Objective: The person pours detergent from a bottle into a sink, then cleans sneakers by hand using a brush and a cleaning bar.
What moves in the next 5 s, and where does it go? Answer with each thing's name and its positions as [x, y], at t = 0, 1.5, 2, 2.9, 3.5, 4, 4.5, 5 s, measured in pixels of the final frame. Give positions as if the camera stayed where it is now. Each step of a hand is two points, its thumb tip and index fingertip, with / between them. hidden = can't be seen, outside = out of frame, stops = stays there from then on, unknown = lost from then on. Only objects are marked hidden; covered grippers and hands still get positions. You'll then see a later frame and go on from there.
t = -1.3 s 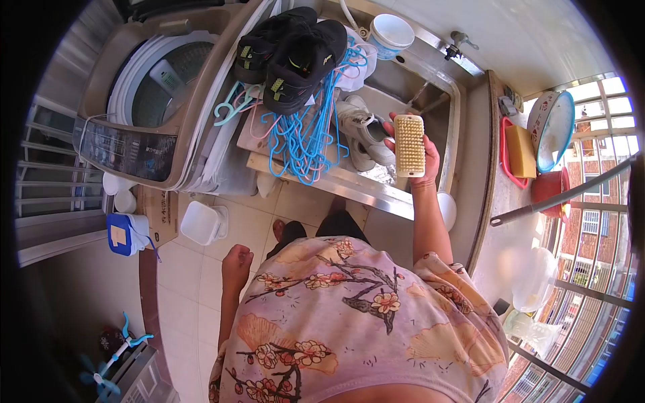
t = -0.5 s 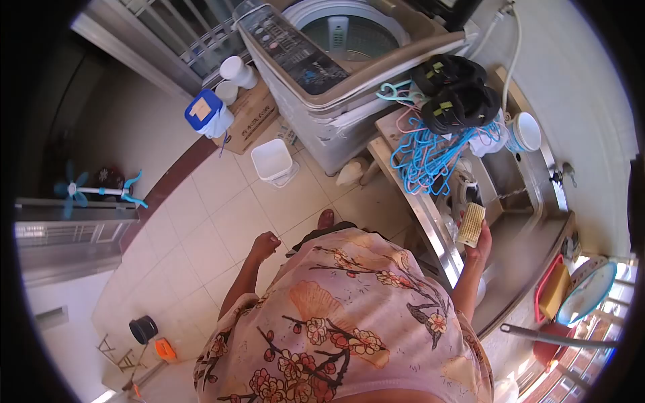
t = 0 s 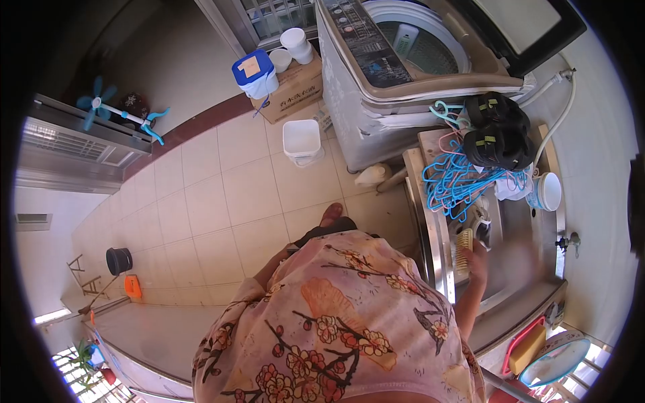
white detergent bottle: [372, 176] [372, 176] [372, 176] [354, 186] [342, 192] [319, 194] [288, 179] [298, 169]
pale pink bottle cap: hidden hidden hidden hidden [353, 190] [348, 197] [321, 176] [325, 169]
left hand: [301, 243]/[299, 241] [335, 205]/[330, 203] [358, 188]/[351, 178] [364, 180]/[363, 177] [323, 206]/[329, 195] [305, 213]/[307, 196] [279, 200]/[277, 183] [290, 193]/[290, 174]
right hand: [463, 248]/[462, 241] [472, 258]/[473, 249] [472, 261]/[475, 259] [471, 257]/[473, 252] stops

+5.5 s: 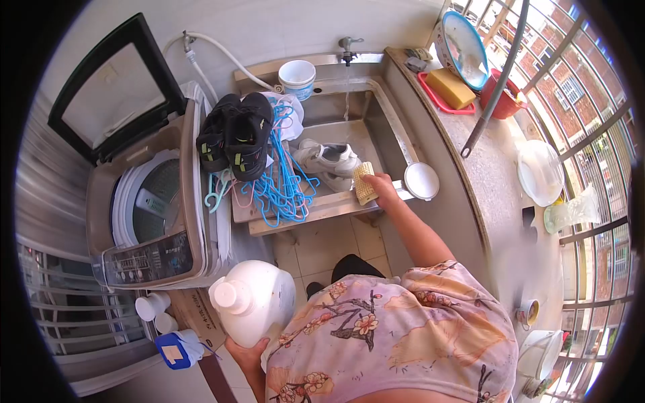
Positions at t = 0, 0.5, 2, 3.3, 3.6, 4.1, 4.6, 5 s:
cream scrub brush: [365, 182] [390, 148] [396, 147] stops
white detergent bottle: [256, 302] [241, 241] [291, 99] [307, 86] [307, 87] [312, 88] [305, 94] [318, 90]
pale pink bottle cap: [229, 295] [233, 218] [286, 43] [308, 25] [310, 33] [315, 37] [310, 40] [331, 44]
round white lid: [421, 180] [421, 180] [421, 180] [425, 173] [422, 157] [415, 158] [425, 175] [424, 175]
left hand: [265, 339]/[239, 321] [252, 283]/[215, 267] [291, 70]/[252, 68] [302, 64]/[282, 60] [304, 69]/[280, 63] [311, 73]/[286, 66] [304, 79]/[279, 72] [318, 76]/[302, 63]
right hand: [363, 177]/[361, 177] [390, 140]/[388, 143] [398, 178]/[400, 171] [435, 188]/[436, 181] [440, 163]/[439, 166] [433, 163]/[432, 166] [433, 189]/[434, 186] [431, 195]/[433, 190]

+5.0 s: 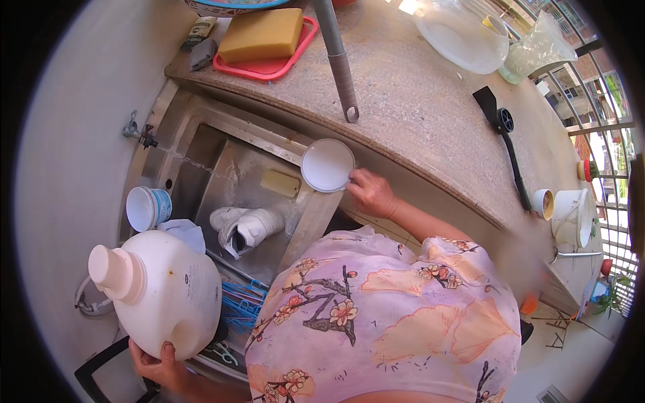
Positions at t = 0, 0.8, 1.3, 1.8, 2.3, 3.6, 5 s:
white detergent bottle: [166, 294] [166, 296] [175, 266] [186, 236] [183, 242] [214, 280] [203, 253]
pale pink bottle cap: [114, 271] [117, 273] [120, 220] [134, 178] [140, 191] [228, 251] [254, 167]
left hand: [160, 340]/[138, 325] [164, 341]/[142, 326] [155, 300]/[140, 286] [162, 267]/[147, 259] [164, 282]/[144, 263] [219, 310]/[193, 273] [216, 279]/[185, 249]
right hand: [353, 195]/[351, 189] [333, 189]/[329, 185] [380, 188]/[382, 184] [422, 187]/[425, 184] [408, 176]/[413, 172] [237, 254]/[219, 240] [280, 180]/[269, 174]

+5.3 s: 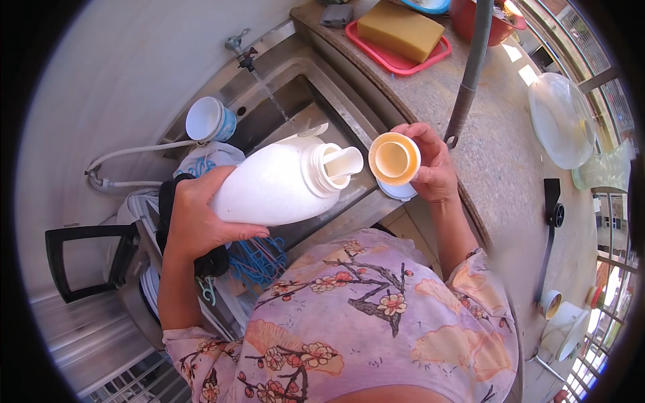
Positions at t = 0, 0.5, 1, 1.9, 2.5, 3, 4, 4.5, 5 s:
white detergent bottle: [270, 185] [243, 191] [217, 195] [216, 179] [205, 176] [208, 168] [216, 170] [207, 168] [202, 170]
pale pink bottle cap: [394, 159] [365, 177] [332, 197] [323, 199] [316, 200] [309, 198] stops
left hand: [265, 233]/[246, 179] [245, 251]/[224, 172] [238, 260]/[225, 177] [245, 256]/[244, 177] [242, 249]/[245, 176] [251, 235]/[258, 172] [261, 221]/[275, 180] [259, 218]/[268, 183] [255, 212]/[261, 182]
right hand: [412, 178]/[408, 137] [386, 189]/[367, 157] [353, 201]/[333, 178] unknown

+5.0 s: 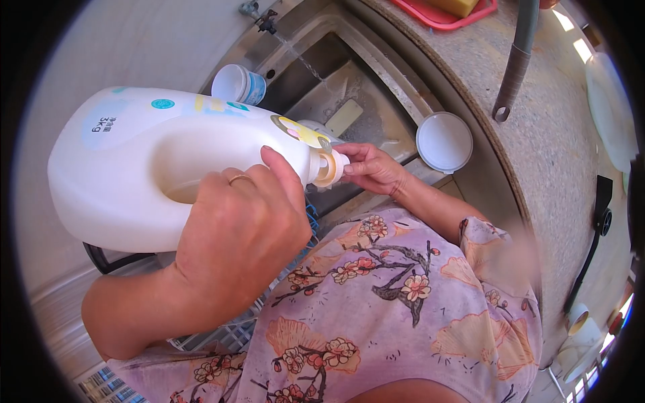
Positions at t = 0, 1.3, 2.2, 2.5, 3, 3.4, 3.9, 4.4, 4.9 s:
white detergent bottle: [176, 164] [460, 30] [616, 134] [614, 156] stops
pale pink bottle cap: [330, 167] [392, 184] [423, 168] [432, 163] [416, 120] [399, 128] [411, 147] [369, 136] [354, 145]
white sneaker: hidden [328, 168] [328, 168] [328, 168] [331, 167] [336, 166] [345, 165] [366, 155] [368, 154]
left hand: [252, 196]/[258, 163] [407, 167]/outside [613, 178]/[600, 90] [551, 190]/[557, 96] [300, 182]/[293, 177] [303, 179]/[293, 171] [303, 172]/[306, 173] [315, 161]/[315, 158] [319, 158]/[319, 153]
right hand: [346, 169]/[328, 150] [414, 194]/[391, 168] [433, 197]/[420, 165] [430, 176]/[424, 150] [408, 142]/[394, 109] [390, 147]/[375, 121] [408, 157]/[387, 133] [362, 134]/[349, 115] [339, 155]/[333, 137]

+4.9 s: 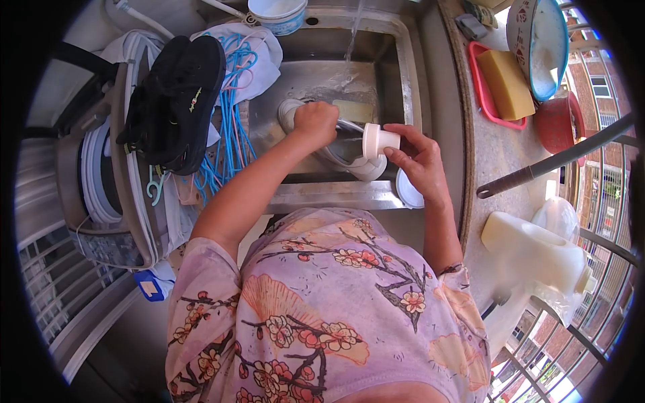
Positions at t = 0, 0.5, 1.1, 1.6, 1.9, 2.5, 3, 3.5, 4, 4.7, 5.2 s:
cream scrub brush: [353, 111] [353, 111] [353, 111] [353, 111] [353, 111] [350, 89] [322, 97] hidden hidden hidden hidden
pale pink bottle cap: [379, 142] [464, 100] [496, 138] stops
white sneaker: [335, 142] [335, 146] [317, 152] [313, 157] [312, 157] [309, 147] [319, 136] [316, 110] [345, 123] [341, 104] [336, 98]
left hand: [324, 127]/[325, 122] [314, 132]/[314, 127] [295, 134]/[292, 130] [290, 136]/[286, 134] [287, 134]/[281, 131] [288, 118]/[280, 114] [301, 110]/[299, 111] [315, 103]/[314, 103] [332, 115]/[333, 113] [287, 76]/[315, 72] [297, 62]/[334, 62]
right hand: [387, 149]/[387, 131] [461, 116]/[481, 109] [458, 116]/[472, 99] outside outside [342, 107]/[352, 95] [335, 112]/[330, 103] [334, 142]/[320, 128] [345, 140]/[340, 132] [352, 118]/[352, 115] [341, 148]/[340, 125]

